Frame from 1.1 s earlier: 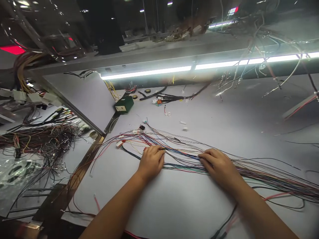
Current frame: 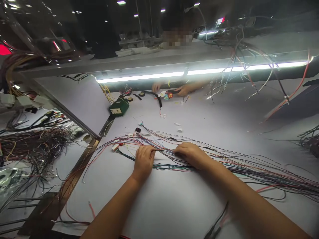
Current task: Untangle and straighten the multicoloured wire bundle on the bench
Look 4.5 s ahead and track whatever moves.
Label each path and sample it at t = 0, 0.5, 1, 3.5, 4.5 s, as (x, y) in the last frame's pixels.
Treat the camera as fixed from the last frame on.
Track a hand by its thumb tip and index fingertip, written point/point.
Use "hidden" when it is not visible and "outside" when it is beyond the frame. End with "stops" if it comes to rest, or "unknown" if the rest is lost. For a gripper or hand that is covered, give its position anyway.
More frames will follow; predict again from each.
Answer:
multicoloured wire bundle: (192, 159) (193, 159) (193, 159) (191, 145) (191, 145)
red and black wire harness: (214, 227) (214, 227) (214, 227) (169, 213) (158, 207)
left hand: (155, 151)/(156, 152) (150, 150)/(152, 149) (155, 152)/(156, 151) (146, 190)/(150, 172) (150, 219)/(162, 206)
right hand: (181, 152)/(173, 152) (180, 152)/(175, 149) (177, 150)/(174, 149) (225, 167)/(221, 151) (188, 149)/(174, 147)

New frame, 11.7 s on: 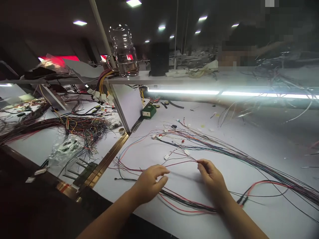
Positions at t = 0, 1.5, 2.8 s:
thin wire lead with white connectors: (183, 158) (170, 153) (167, 149)
left hand: (164, 175)/(169, 170) (159, 156)/(163, 156) (162, 144)/(164, 149)
right hand: (199, 165)/(197, 162) (179, 155)/(178, 155) (178, 156)/(174, 153)

